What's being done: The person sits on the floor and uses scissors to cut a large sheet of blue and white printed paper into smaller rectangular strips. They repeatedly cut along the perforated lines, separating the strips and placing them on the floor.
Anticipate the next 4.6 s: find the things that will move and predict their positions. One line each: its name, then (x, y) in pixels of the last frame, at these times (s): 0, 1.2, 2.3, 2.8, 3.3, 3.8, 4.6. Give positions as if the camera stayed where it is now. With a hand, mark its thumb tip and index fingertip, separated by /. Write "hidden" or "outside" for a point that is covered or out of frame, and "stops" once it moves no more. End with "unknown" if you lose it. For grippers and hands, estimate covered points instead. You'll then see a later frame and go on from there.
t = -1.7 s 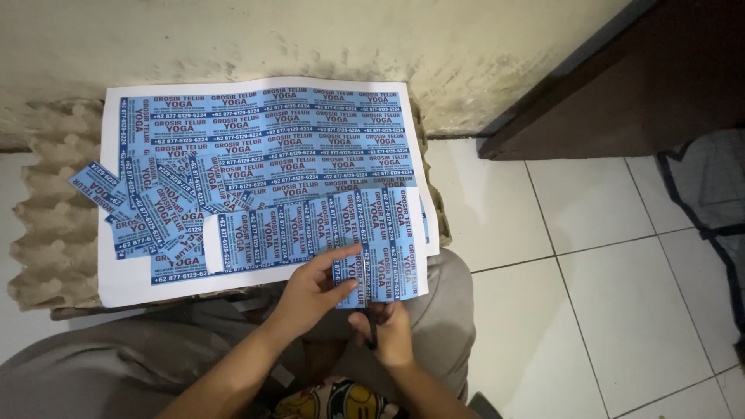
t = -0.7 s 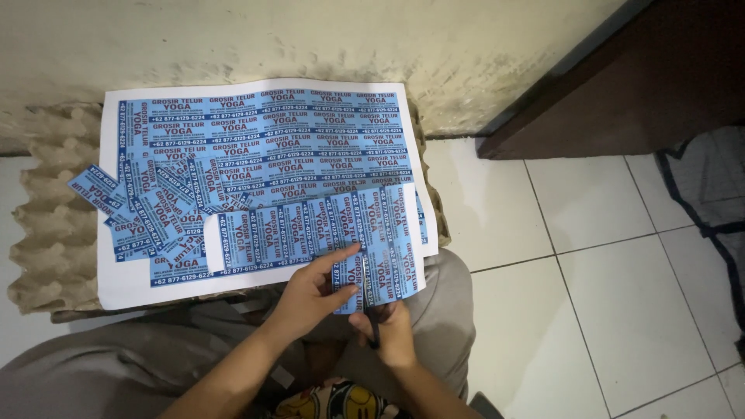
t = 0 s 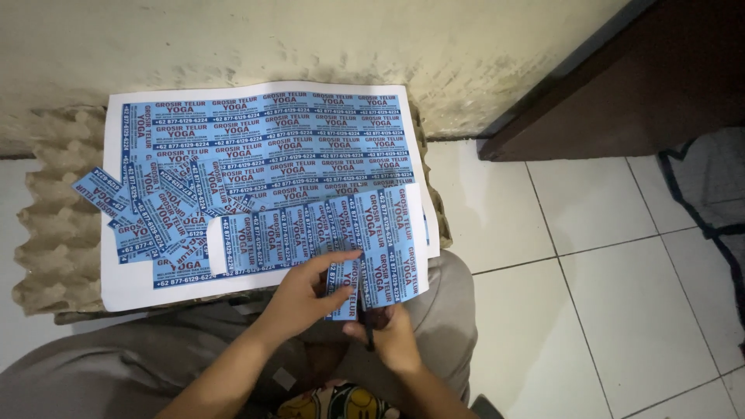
black-handled scissors: (365, 312) (365, 317) (473, 264) (607, 210) (528, 271) (382, 210) (394, 206)
L-shaped strip of blue printed labels: (331, 239) (343, 245) (357, 238) (461, 178) (423, 309) (315, 271) (308, 230)
small blue printed label: (342, 291) (339, 314) (339, 322) (199, 206) hidden hidden hidden
left hand: (345, 296)/(357, 257) (344, 297)/(360, 268) (346, 308)/(368, 273) (181, 194)/(183, 163) (234, 282)/(208, 186) (272, 311)/(228, 217) (314, 401)/(299, 396)
right hand: (349, 332)/(359, 300) (363, 339)/(371, 318) (440, 273)/(461, 229) (543, 225)/(581, 174) (483, 322)/(466, 251) (368, 242)/(351, 192) (362, 221)/(375, 187)

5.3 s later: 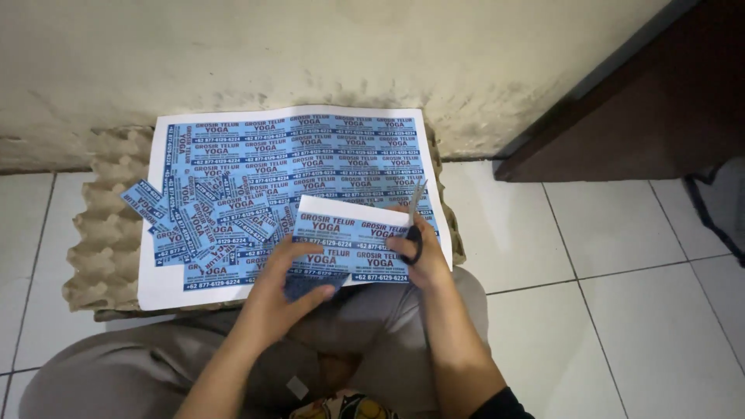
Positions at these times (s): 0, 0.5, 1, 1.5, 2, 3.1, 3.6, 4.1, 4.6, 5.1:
black-handled scissors: (413, 227) (407, 257) (348, 305) (354, 304) (355, 306) (345, 310) stops
L-shaped strip of blue printed labels: (343, 241) (299, 238) (310, 255) (321, 256) (320, 258) (310, 268) (311, 271) (314, 272) stops
left hand: (333, 294)/(320, 249) (300, 271)/(288, 234) (308, 286)/(297, 241) (317, 291)/(310, 248) (321, 292)/(313, 249) (294, 272)/(288, 239) (297, 275)/(293, 243) (298, 278)/(294, 246) stops
right hand: (377, 246)/(388, 212) (381, 252)/(412, 250) (337, 327)/(343, 300) (339, 317)/(348, 293) (338, 314)/(349, 295) (328, 322)/(341, 299) stops

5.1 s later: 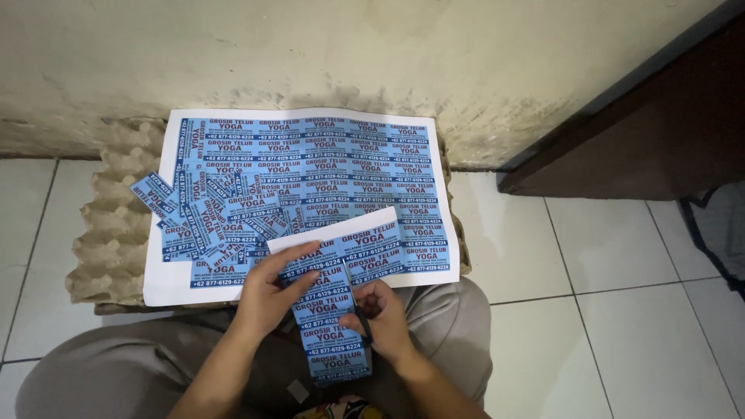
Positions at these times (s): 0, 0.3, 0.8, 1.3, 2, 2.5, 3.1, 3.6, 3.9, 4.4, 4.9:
black-handled scissors: (361, 314) (362, 314) (362, 313) (361, 312) (356, 308) (420, 278) (430, 273) (442, 239) (442, 238) (472, 235) (389, 225)
L-shaped strip of blue printed labels: (332, 277) (335, 280) (334, 280) (335, 279) (332, 275) (305, 279) (350, 303) (352, 215) (354, 208) (386, 190) (264, 265)
left hand: (315, 280)/(315, 247) (318, 282)/(320, 250) (318, 282)/(320, 247) (318, 282)/(319, 248) (315, 281)/(313, 246) (278, 293)/(286, 234) (342, 271)/(387, 221) (364, 281)/(343, 253) (374, 272)/(374, 246) (355, 248)/(314, 176) (309, 303)/(287, 274)
right hand: (343, 323)/(354, 302) (343, 322)/(352, 296) (343, 322)/(353, 297) (343, 322)/(354, 301) (340, 325)/(353, 301) (408, 290)/(413, 259) (394, 304)/(400, 268) (407, 236)/(424, 219) (406, 236)/(429, 219) (428, 242)/(456, 215) (366, 245)/(367, 212)

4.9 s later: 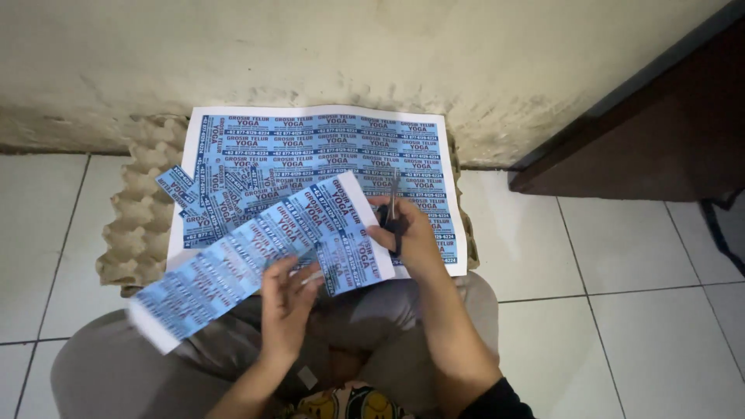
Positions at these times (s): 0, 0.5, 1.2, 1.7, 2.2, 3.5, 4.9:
black-handled scissors: (393, 216) (411, 218) (375, 312) stops
L-shaped strip of blue printed labels: (274, 250) (303, 215) (291, 205) (289, 207) (294, 213) (296, 216) (298, 223)
left hand: (315, 289)/(295, 260) (348, 261)/(337, 221) (342, 265)/(325, 209) (342, 266)/(322, 210) (347, 271)/(331, 218) (348, 275)/(334, 220) (348, 274)/(341, 229)
right hand: (370, 234)/(373, 204) (389, 226)/(416, 197) (371, 339)/(376, 305) (367, 334)/(373, 304) (366, 333)/(372, 301) (367, 330)/(374, 305) (366, 326)/(374, 303)

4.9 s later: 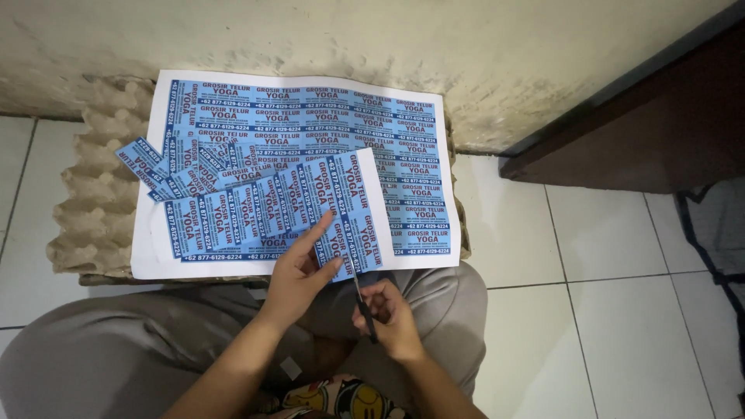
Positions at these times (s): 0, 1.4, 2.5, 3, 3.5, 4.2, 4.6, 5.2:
L-shaped strip of blue printed labels: (283, 211) (289, 217) (288, 216) (299, 222) (298, 221) (301, 224) stops
left hand: (339, 268)/(331, 218) (341, 269)/(337, 224) (341, 267)/(333, 221) (346, 277)/(343, 230) (348, 275)/(344, 229) (352, 280)/(349, 234) stops

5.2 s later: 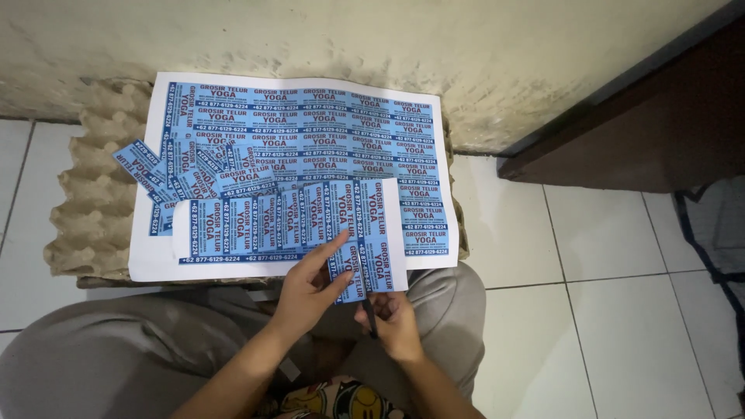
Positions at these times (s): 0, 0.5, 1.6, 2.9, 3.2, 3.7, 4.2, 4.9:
black-handled scissors: (369, 308) (372, 309) (373, 307) (472, 256) (556, 196) (718, 144) (511, 193) (455, 220)
L-shaped strip of blue printed labels: (300, 226) (305, 228) (311, 231) (391, 217) (485, 146) (586, 115) (455, 150) (413, 174)
small blue printed label: hidden hidden (352, 281) (397, 308) (287, 218) (248, 176) (225, 153) hidden
left hand: (351, 281)/(347, 234) (354, 285)/(352, 237) (356, 289)/(354, 240) (394, 310)/(415, 254) (302, 221)/(294, 179) (229, 181)/(239, 146) (191, 153)/(195, 135) (275, 173)/(250, 149)
right hand: (359, 316)/(367, 291) (360, 316)/(369, 293) (361, 317)/(368, 282) (437, 255)/(448, 222) (502, 190)/(543, 156) (619, 167)/(663, 113) (461, 182)/(498, 165) (424, 207)/(447, 196)

